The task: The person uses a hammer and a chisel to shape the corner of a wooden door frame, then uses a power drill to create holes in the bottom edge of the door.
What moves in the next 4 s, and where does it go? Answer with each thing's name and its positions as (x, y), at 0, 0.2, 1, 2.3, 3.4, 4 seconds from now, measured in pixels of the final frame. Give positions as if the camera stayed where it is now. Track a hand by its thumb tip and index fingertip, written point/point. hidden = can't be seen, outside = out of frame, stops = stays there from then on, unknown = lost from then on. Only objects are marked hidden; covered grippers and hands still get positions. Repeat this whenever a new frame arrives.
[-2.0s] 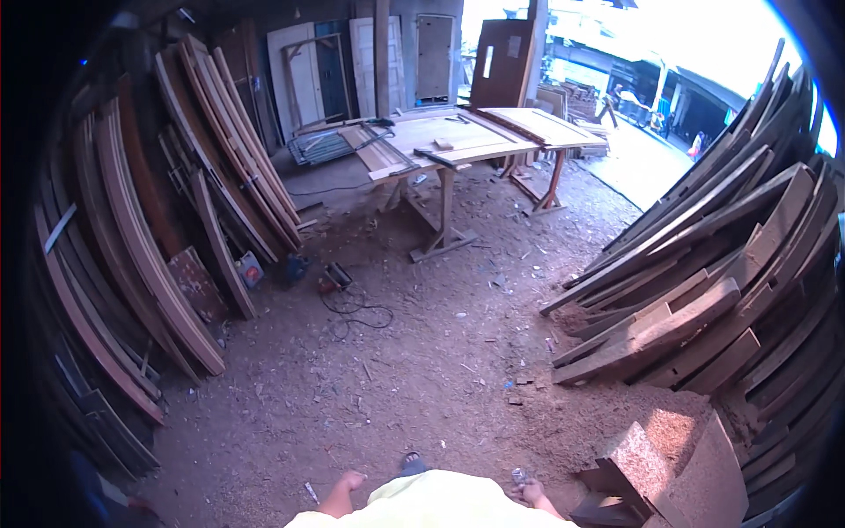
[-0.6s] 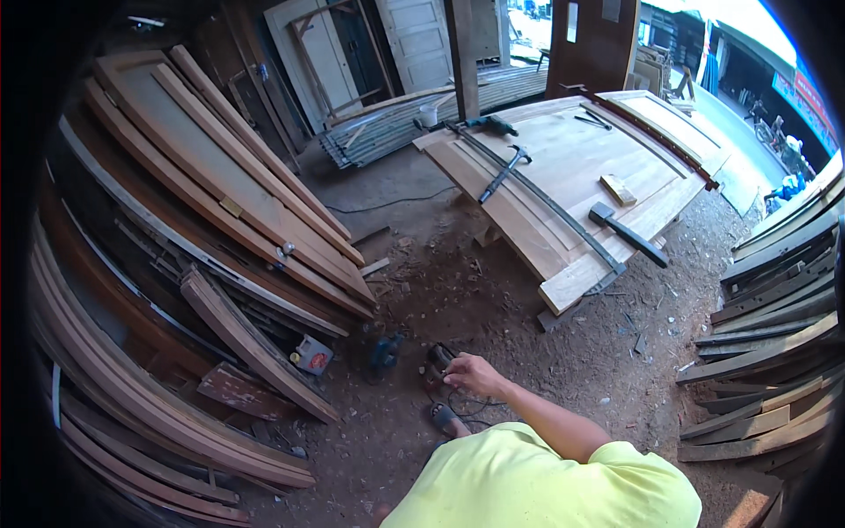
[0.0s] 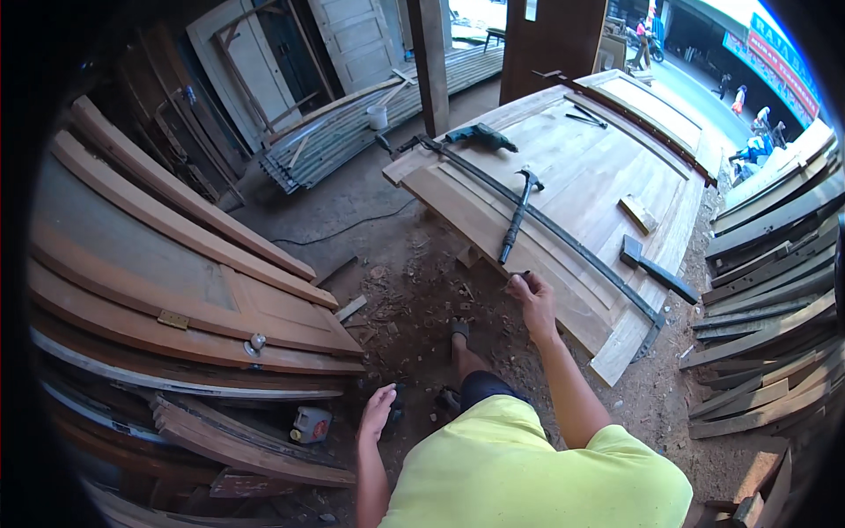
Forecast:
teal corded power drill: (485, 136) (485, 136) (485, 136) (314, 107) (339, 103) (370, 109)
dark metal twist drill bit: (516, 275) (479, 246) (378, 172) hidden hidden hidden
left hand: (391, 392)/(392, 385) (370, 380)/(369, 378) (379, 178)/(390, 177) (304, 98)/(320, 97) (328, 72)/(346, 80) (360, 71)/(379, 81)
right hand: (517, 276)/(513, 278) (515, 188)/(509, 190) (455, 143)/(489, 155) (326, 129)/(326, 108) (346, 125)/(352, 113) (373, 135)/(386, 116)

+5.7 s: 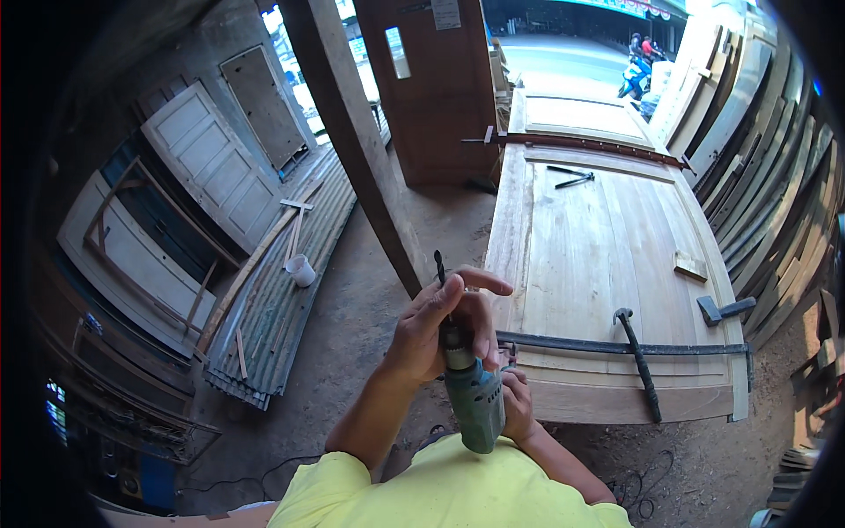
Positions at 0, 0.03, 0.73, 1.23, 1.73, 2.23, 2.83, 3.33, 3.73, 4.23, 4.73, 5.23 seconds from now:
teal corded power drill: (474, 399) (475, 399) (444, 400) (376, 366) (326, 351) (302, 351) (296, 372) (273, 371) (271, 386) (347, 405) (406, 423) (472, 449)
dark metal twist drill bit: (441, 275) (436, 275) (394, 284) (360, 268) (317, 271) (264, 282) (254, 318) (215, 326) (220, 343) (318, 349) (391, 358) (490, 383)
left hand: (442, 270)/(505, 300) (441, 272)/(502, 304) (395, 296)/(424, 309) (358, 337)/(364, 346) (307, 314)/(314, 327) (276, 304)/(275, 326) (272, 326)/(268, 344) (240, 331)/(237, 349) (243, 346)/(239, 360) (340, 358)/(328, 367) (412, 370)/(402, 381) (491, 404)/(491, 433)
right hand: (473, 404)/(484, 380) (472, 404)/(483, 380) (449, 395)/(466, 379) (404, 356)/(411, 349) (361, 352)/(358, 339) (342, 362)/(337, 347) (333, 374)/(326, 362) (309, 383)/(300, 368) (309, 408)/(280, 369) (371, 436)/(359, 389) (424, 460)/(432, 410) (449, 476)/(497, 448)

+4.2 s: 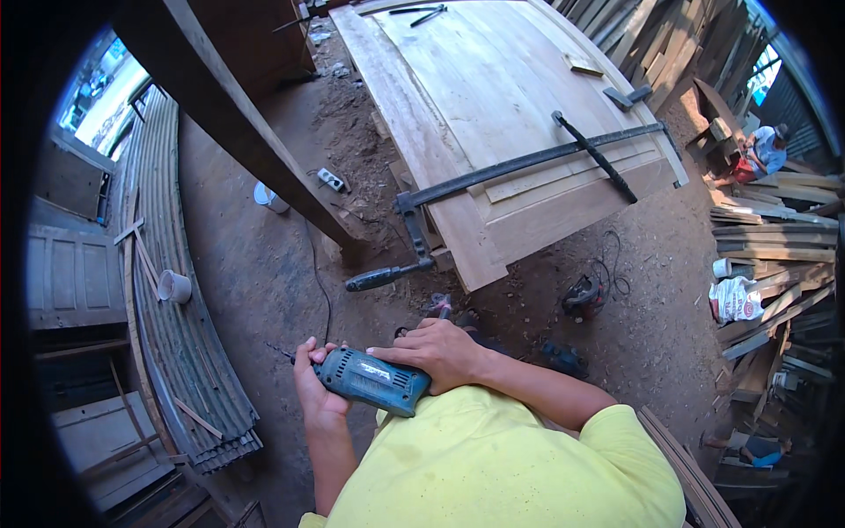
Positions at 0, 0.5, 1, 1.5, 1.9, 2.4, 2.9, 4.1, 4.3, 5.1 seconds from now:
teal corded power drill: (368, 379) (458, 340) (551, 311) (535, 299) (538, 283) (533, 233) (524, 221) (524, 218) (526, 216) (521, 222)
dark metal twist drill bit: (280, 350) (378, 285) (500, 235) (490, 234) (487, 228) (487, 193) (492, 192) (491, 194) stops
left hand: (309, 336)/(307, 358) (405, 280)/(408, 300) (519, 255)/(537, 285) (510, 248)/(527, 281) (505, 246)/(516, 282) (562, 238)/(561, 216) (554, 211)/(555, 212) (557, 209)/(549, 207) (554, 201)/(553, 210) (549, 212)/(544, 210)
right hand: (421, 386)/(370, 351) (505, 360)/(476, 305) (567, 353)/(577, 291) (550, 336)/(562, 281) (546, 311)/(562, 258) (541, 272)/(556, 228) (525, 243)/(554, 224) (523, 241)/(552, 218) (523, 236)/(551, 218) (519, 250)/(546, 218)

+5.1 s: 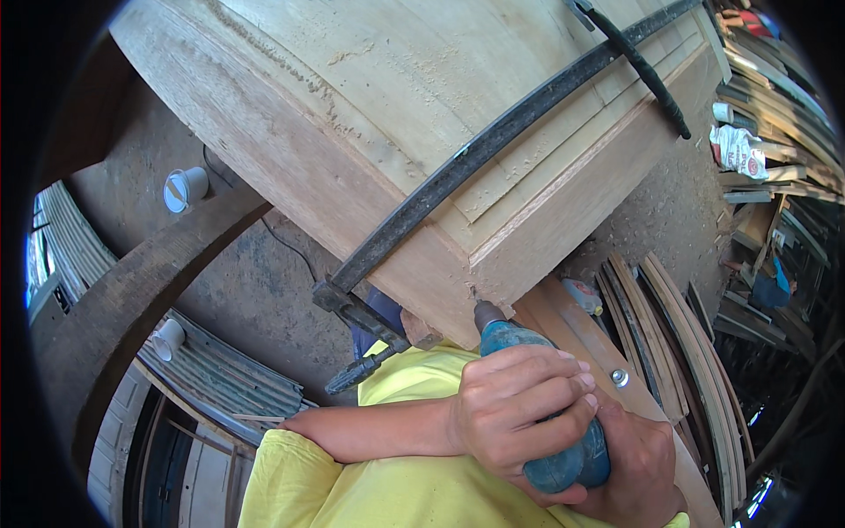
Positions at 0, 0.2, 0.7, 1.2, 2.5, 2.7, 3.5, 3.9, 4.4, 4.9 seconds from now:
teal corded power drill: (547, 409) (547, 405) (549, 392) (576, 453) (566, 436) (566, 433) (554, 420) (542, 394) (677, 433) (814, 306)
dark metal twist drill bit: (475, 294) (473, 299) (485, 326) (496, 352) (491, 332) (492, 329) (483, 315) (512, 347) (554, 394) (800, 245)
left hand: (587, 477)/(586, 401) (581, 469)/(582, 395) (575, 427)/(566, 363) (607, 514)/(611, 466) (599, 500)/(604, 441) (601, 499)/(606, 437) (588, 490)/(592, 413) (572, 423)/(562, 363) (660, 490)/(685, 418) (427, 331)/(389, 322)
right hand: (540, 477)/(587, 380) (561, 456)/(584, 386) (569, 419)/(575, 360) (580, 495)/(616, 449) (571, 476)/(606, 419) (566, 478)/(607, 415) (562, 466)/(592, 394) (568, 408)/(570, 348) (689, 440)/(711, 394) (806, 334)/(814, 321)

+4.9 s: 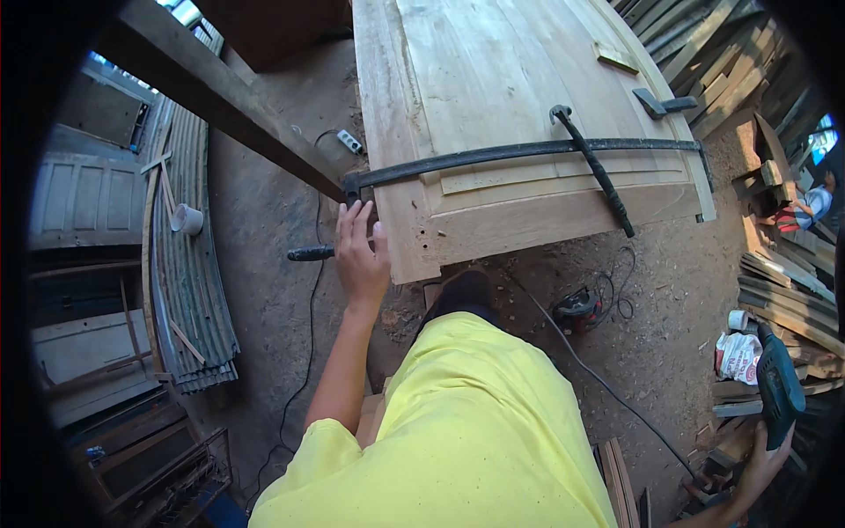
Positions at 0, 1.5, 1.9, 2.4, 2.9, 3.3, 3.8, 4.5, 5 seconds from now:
teal corded power drill: (778, 381) (754, 189) (752, 189) (752, 190) (753, 189) (752, 188) (746, 189) (742, 190) (749, 187)
left hand: (383, 229)/(369, 207) (759, 178)/(743, 190) (758, 178)/(742, 189) (759, 175)/(742, 187) (759, 173)/(741, 184) (757, 172)/(739, 183) (753, 175)/(734, 185) (747, 182)/(728, 186) (756, 174)/(736, 182)
right hand: (768, 416)/(780, 403) (759, 199)/(759, 192) (757, 199)/(758, 195) (754, 201)/(758, 187) (753, 196)/(756, 181) (753, 196)/(756, 181) (747, 202)/(754, 184) (745, 204)/(747, 190) (753, 203)/(755, 192)

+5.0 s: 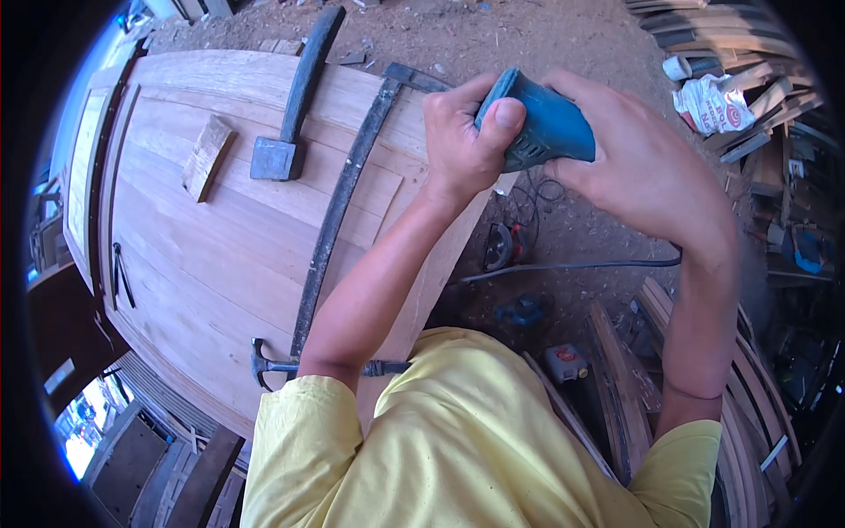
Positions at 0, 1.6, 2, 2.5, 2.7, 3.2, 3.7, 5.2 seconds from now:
teal corded power drill: (539, 123) (572, 169) (566, 171) (546, 172) (534, 159) (522, 168) (636, 290) outside
left hand: (527, 100)/(505, 114) (548, 144)/(528, 143) (529, 152)/(533, 127) (523, 168)/(518, 147) (520, 166)/(514, 144) (516, 174)/(507, 145) (645, 281)/(580, 223) (382, 492)/(372, 483)
right hand: (573, 162)/(568, 107) (612, 238)/(608, 170) (605, 224)/(596, 183) (595, 220)/(583, 176) (576, 195)/(563, 139) (557, 196)/(546, 146) (623, 359)/(644, 261) outside

